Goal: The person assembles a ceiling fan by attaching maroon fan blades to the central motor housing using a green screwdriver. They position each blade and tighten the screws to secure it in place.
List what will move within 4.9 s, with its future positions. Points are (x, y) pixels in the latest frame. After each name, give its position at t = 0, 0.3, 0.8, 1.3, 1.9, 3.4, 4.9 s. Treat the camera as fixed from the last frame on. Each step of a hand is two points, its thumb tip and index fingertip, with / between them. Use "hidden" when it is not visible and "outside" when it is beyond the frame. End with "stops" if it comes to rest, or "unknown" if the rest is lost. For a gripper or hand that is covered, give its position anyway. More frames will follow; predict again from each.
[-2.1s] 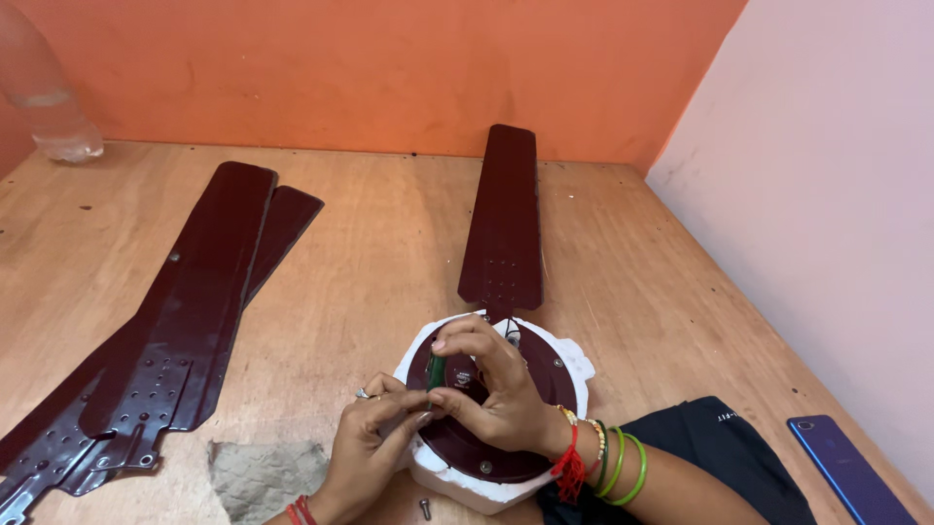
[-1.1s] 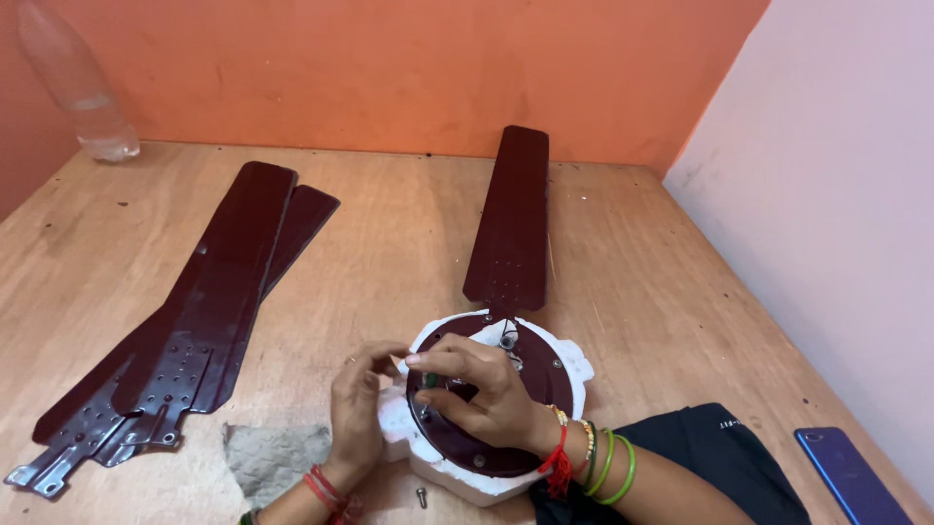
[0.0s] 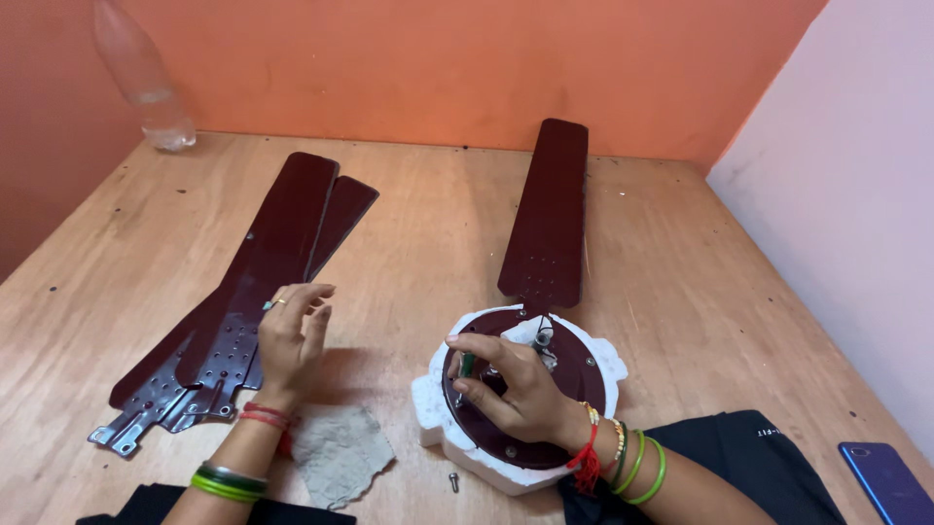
left hand: (327, 303)/(329, 293) (351, 293)/(352, 286) (463, 399)/(455, 390) (459, 391)/(460, 385) (455, 397)/(454, 386) (457, 398)/(458, 390) (457, 399)/(462, 392)
right hand: (457, 385)/(450, 341) (456, 380)/(451, 338) (454, 382)/(450, 341) (463, 365)/(449, 330) (455, 371)/(445, 332) (449, 384)/(449, 339) (447, 386)/(448, 333)

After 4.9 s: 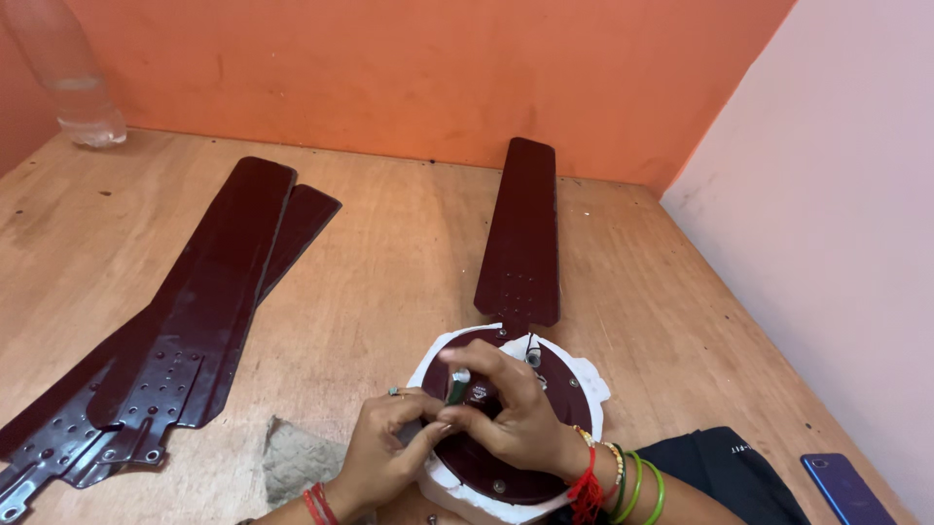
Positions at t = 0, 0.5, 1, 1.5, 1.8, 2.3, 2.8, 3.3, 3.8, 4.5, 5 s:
right hand: (441, 414)/(444, 355) (446, 403)/(445, 358) (451, 408)/(447, 358) (468, 391)/(454, 344) (473, 397)/(456, 351) (449, 403)/(442, 362) (449, 412)/(448, 374) (463, 409)/(452, 363) (461, 397)/(442, 361) (456, 400)/(447, 364) (467, 398)/(454, 371)

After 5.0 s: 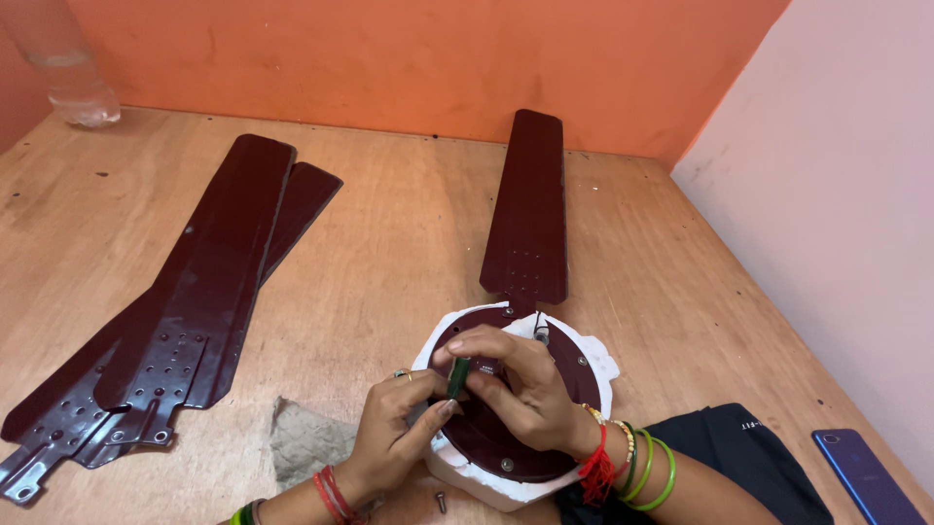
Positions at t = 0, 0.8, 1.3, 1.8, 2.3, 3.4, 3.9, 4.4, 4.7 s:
left hand: (452, 404)/(453, 405) (444, 420)/(456, 393) (444, 418)/(456, 392) (441, 417)/(451, 394) (437, 414)/(448, 397) (437, 414)/(451, 392) (433, 414)/(454, 391) (435, 411)/(452, 397) (441, 402)/(449, 398)
right hand: (471, 381)/(457, 354) (466, 396)/(469, 354) (463, 379)/(462, 346) (471, 392)/(475, 354) (458, 378)/(466, 344) (458, 398)/(475, 358) (458, 382)/(475, 349) (455, 384)/(465, 344) (467, 390)/(469, 344)

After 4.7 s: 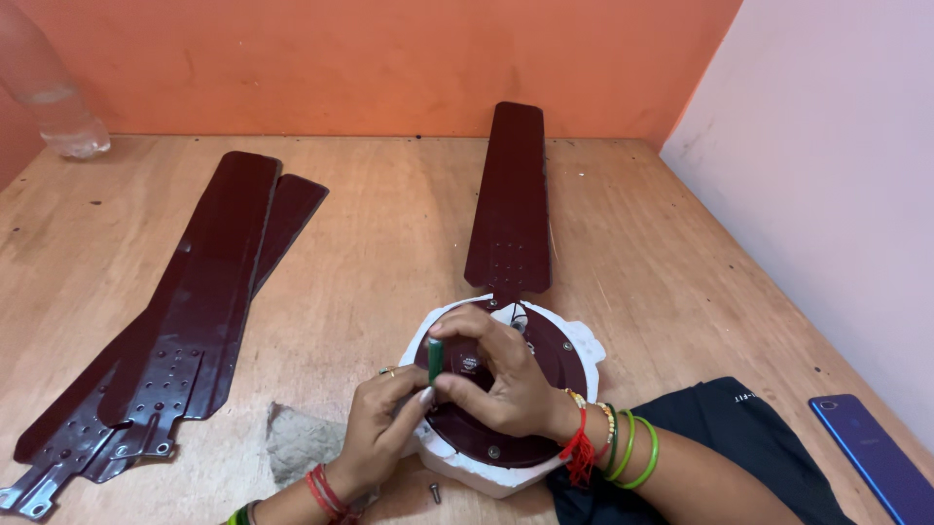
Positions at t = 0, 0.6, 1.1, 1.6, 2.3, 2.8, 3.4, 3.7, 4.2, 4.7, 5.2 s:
left hand: (427, 393)/(436, 389) (419, 400)/(437, 387) (399, 395)/(431, 378) (398, 392)/(432, 395) (404, 392)/(434, 390) (416, 396)/(434, 393) (441, 400)/(432, 397) stops
right hand: (446, 379)/(443, 335) (440, 370)/(433, 331) (448, 372)/(434, 332) (444, 370)/(442, 341) (444, 369)/(447, 336) (446, 364)/(442, 326) (450, 365)/(433, 323) (434, 383)/(429, 342) (441, 384)/(427, 341) (446, 376)/(427, 342) (446, 370)/(423, 332)

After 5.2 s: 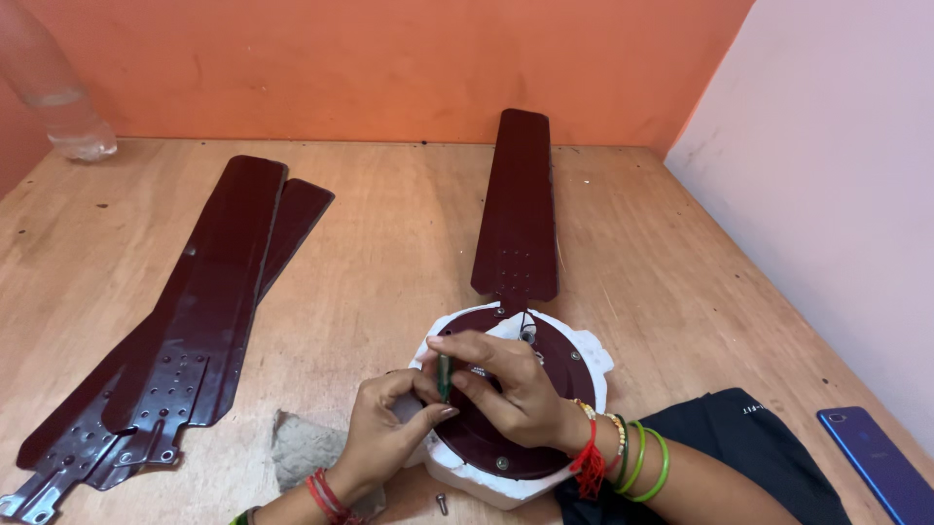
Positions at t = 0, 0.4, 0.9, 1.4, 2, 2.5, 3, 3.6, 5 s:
right hand: (455, 378)/(432, 339) (453, 389)/(438, 349) (447, 384)/(431, 344) (437, 401)/(437, 361) (459, 384)/(451, 333) (440, 392)/(428, 346) (441, 398)/(431, 349) (449, 382)/(434, 345) (444, 385)/(441, 352)

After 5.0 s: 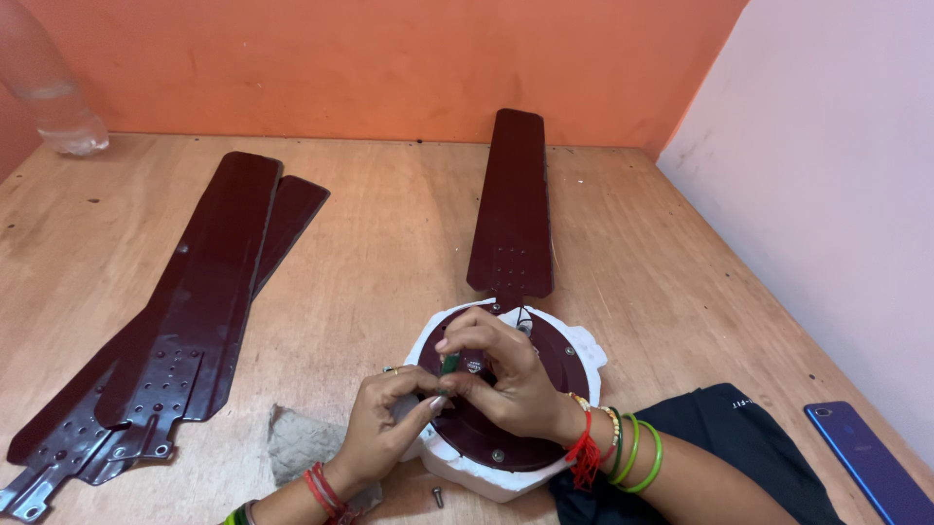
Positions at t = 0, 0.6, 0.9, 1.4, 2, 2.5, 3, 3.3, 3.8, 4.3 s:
right hand: (441, 379)/(438, 346) (449, 387)/(444, 345) (450, 382)/(441, 348) (438, 404)/(438, 345) (451, 374)/(446, 342) (445, 382)/(449, 345) (441, 381)/(445, 339) (447, 372)/(442, 341) (440, 379)/(444, 336) (447, 381)/(439, 334)

